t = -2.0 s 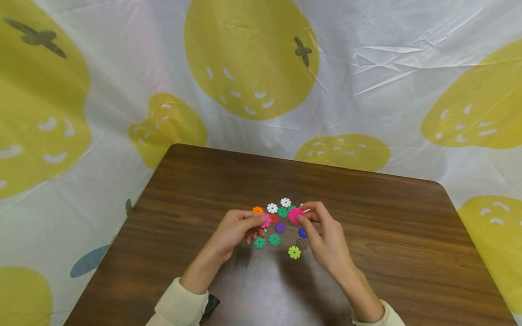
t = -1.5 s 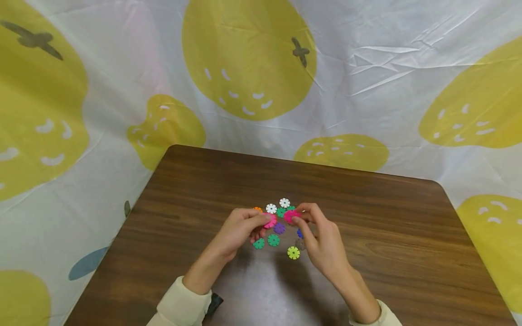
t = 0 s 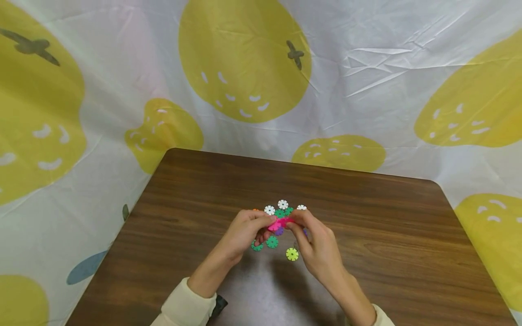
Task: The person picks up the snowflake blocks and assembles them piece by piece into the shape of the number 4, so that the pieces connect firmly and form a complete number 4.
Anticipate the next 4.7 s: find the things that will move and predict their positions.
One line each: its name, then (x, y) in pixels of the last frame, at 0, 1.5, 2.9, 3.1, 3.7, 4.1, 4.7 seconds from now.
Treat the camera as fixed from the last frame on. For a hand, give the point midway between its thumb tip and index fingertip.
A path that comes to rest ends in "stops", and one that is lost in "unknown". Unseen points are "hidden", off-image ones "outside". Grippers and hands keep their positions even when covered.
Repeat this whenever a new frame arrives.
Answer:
right hand: (289, 219) (285, 219) (304, 216) (306, 218) (305, 227) (306, 228) (301, 230)

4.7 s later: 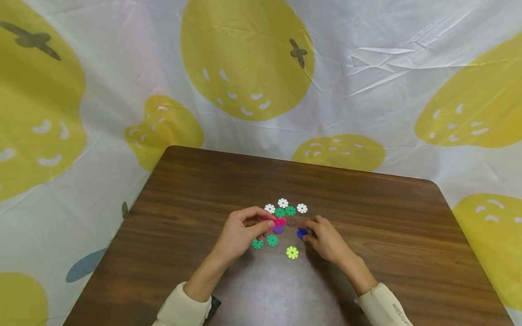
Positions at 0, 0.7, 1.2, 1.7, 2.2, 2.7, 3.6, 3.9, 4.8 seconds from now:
blue snowflake block: (303, 234) (310, 233) (311, 224) (314, 218) (314, 216) (313, 213) (303, 219) (302, 220) (300, 222)
right hand: (302, 229) (310, 228) (312, 221) (315, 216) (314, 213) (313, 209) (304, 215) (302, 217) (299, 217)

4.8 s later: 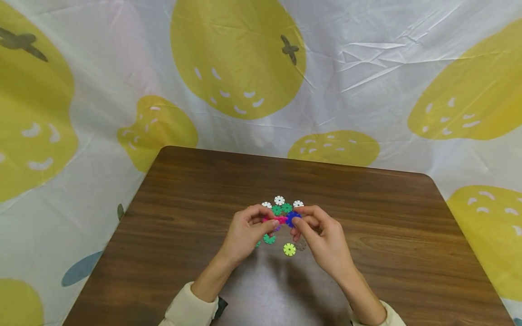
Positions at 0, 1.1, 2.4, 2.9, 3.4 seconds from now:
right hand: (294, 214) (291, 212) (308, 219) (303, 227) (298, 234)

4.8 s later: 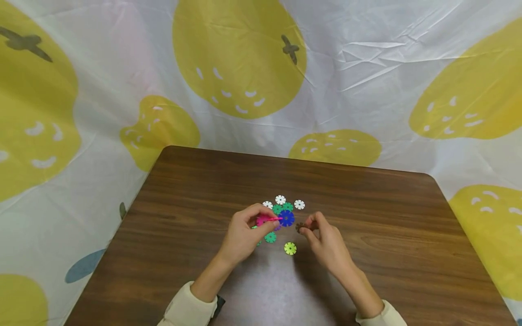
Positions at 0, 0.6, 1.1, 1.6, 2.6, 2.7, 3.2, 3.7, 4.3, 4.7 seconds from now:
brown snowflake block: (300, 227) (308, 221) (308, 216) (307, 215) (300, 215) (300, 215) (298, 216) (297, 217) (294, 215) (291, 217)
right hand: (304, 224) (310, 217) (311, 212) (312, 211) (305, 213) (305, 213) (302, 214) (300, 215) (298, 213) (295, 216)

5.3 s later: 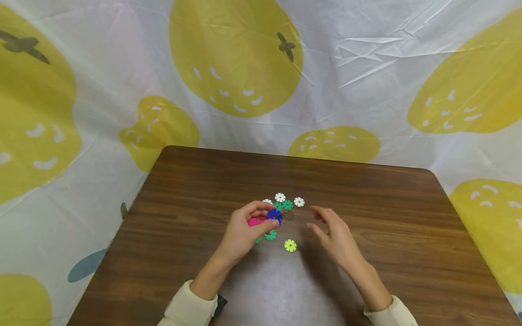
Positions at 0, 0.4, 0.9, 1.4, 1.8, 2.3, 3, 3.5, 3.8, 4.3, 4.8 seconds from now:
yellow-green snowflake block: (290, 244) (290, 244) (290, 244) (289, 245) (294, 245) (295, 237) (302, 223) (311, 218) (313, 215) (308, 213) (302, 212)
right hand: (310, 214) (306, 219) (299, 228) (292, 237) (297, 240) (299, 232) (307, 219) (314, 213) (316, 210) (312, 207) (306, 206)

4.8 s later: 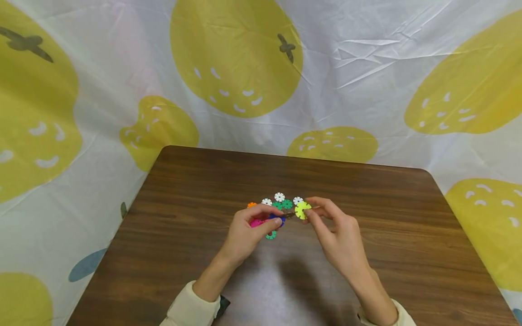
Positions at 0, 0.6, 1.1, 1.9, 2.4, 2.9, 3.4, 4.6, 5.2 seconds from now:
blue snowflake block: (277, 219) (276, 219) (274, 218) (261, 217) (263, 216) (262, 217) (263, 218) stops
yellow-green snowflake block: (303, 210) (299, 211) (295, 212) (286, 212) (287, 212) (286, 213) (288, 215) stops

